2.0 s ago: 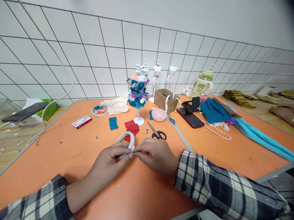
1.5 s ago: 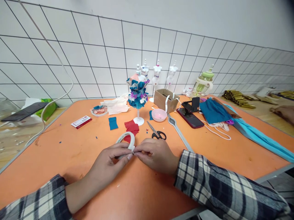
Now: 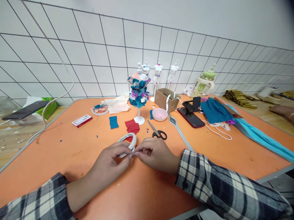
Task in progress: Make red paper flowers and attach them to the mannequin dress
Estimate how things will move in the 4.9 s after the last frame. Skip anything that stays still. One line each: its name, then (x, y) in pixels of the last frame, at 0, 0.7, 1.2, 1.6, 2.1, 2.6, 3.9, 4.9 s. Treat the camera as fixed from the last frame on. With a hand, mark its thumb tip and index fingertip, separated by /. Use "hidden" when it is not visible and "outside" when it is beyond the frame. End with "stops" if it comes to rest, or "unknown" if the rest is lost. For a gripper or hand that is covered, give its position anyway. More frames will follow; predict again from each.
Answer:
left hand: (131, 155)/(135, 159) (130, 152)/(135, 155) (129, 155)/(135, 159) (130, 151)/(135, 155) (127, 152)/(132, 156) (128, 154)/(133, 159) (129, 153)/(133, 157) (129, 149)/(132, 151)
right hand: (136, 154)/(133, 155) (136, 153)/(132, 153) (135, 155)/(132, 154) (136, 153)/(130, 152) (136, 153)/(129, 152) (135, 153)/(130, 153) (136, 154)/(130, 154) (136, 153)/(128, 149)

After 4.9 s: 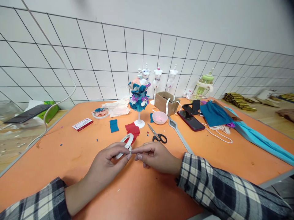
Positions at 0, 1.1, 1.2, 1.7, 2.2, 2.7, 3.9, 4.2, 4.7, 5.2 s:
left hand: (129, 153)/(132, 155) (129, 154)/(131, 156) (128, 154)/(131, 157) (130, 160)/(136, 162) (129, 154)/(132, 156) (129, 157)/(133, 159) (133, 158)/(137, 160) (131, 156)/(134, 161) (128, 164)/(138, 163) (128, 161)/(136, 162)
right hand: (136, 157)/(128, 152) (137, 161)/(127, 154) (137, 160)/(127, 154) (135, 161)/(132, 159) (137, 160)/(128, 154) (137, 160)/(129, 157) (135, 159)/(134, 159) (139, 149)/(139, 150) (141, 150)/(145, 157) (141, 153)/(136, 146)

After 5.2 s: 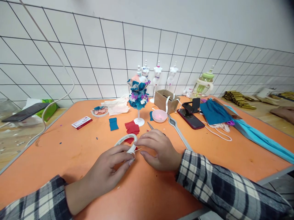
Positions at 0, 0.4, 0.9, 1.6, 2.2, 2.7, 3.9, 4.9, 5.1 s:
white tape roll: (126, 145) (127, 146) (126, 145) (125, 149) (107, 134) hidden (90, 136) stops
black-handled scissors: (152, 128) (152, 128) (152, 128) (152, 128) (152, 128) (157, 134) (156, 133) stops
left hand: (128, 160)/(136, 160) (129, 160)/(137, 161) (130, 160)/(138, 160) (126, 163)/(135, 163) (112, 140)/(116, 131) (109, 133)/(107, 120) (116, 141)/(116, 129) (131, 147)/(133, 147) (129, 145)/(130, 145)
right hand: (141, 151)/(136, 145) (141, 150)/(135, 148) (139, 151)/(138, 151) (147, 148)/(147, 149) (162, 129)/(158, 122) (162, 131)/(159, 133) (162, 137)/(157, 133) (137, 132)/(137, 131) (139, 132)/(137, 129)

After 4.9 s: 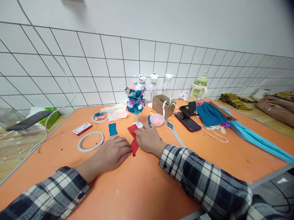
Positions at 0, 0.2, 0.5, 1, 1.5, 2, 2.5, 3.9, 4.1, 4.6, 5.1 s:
red crepe paper strip: (134, 146) (132, 143) (128, 142) (128, 140) (124, 136) (124, 137) (125, 136) (128, 138) stops
tiny red paper scrap: (134, 155) (134, 155) (130, 156) (126, 157) (126, 157) (126, 157) hidden hidden hidden hidden hidden
left hand: (130, 151)/(133, 152) (128, 150)/(130, 150) (127, 147)/(127, 148) (123, 144)/(122, 146) (121, 140)/(121, 142) (122, 140)/(122, 143) (122, 141)/(122, 143) (125, 144)/(127, 146) stops
right hand: (136, 136)/(136, 136) (138, 137)/(136, 134) (133, 160)/(132, 157) (132, 158)/(133, 157) (135, 154)/(133, 156) (146, 137)/(149, 137) (140, 152)/(143, 150) (174, 106)/(170, 106) (172, 107)/(171, 106) (174, 109)/(170, 105) (175, 107)/(175, 106)

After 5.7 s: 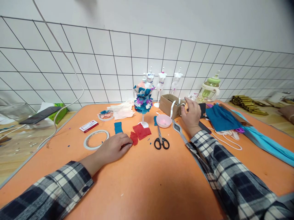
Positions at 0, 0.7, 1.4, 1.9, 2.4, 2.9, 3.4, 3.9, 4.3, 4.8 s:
red crepe paper strip: (134, 138) (135, 144) (138, 145) (137, 146) (138, 147) (139, 147) (139, 146) (138, 147) (138, 148) (139, 149)
left hand: (130, 144)/(132, 146) (132, 156)/(136, 159) (137, 157)/(139, 160) (136, 158)/(138, 161) (136, 156)/(137, 159) stops
right hand: (183, 107)/(184, 99) (137, 160)/(138, 159) (141, 155)/(142, 156) (141, 157)/(142, 157) (141, 157)/(142, 156) (141, 156)/(143, 156) (141, 155)/(143, 156) (142, 155)/(142, 156) (141, 155)/(141, 156) (141, 155)/(141, 154)

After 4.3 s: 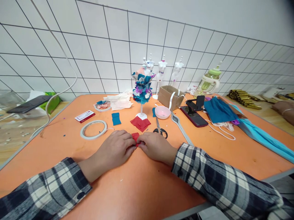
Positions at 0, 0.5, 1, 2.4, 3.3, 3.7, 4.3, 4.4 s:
red crepe paper strip: (136, 137) (137, 139) (136, 140) (136, 140) (136, 142) stops

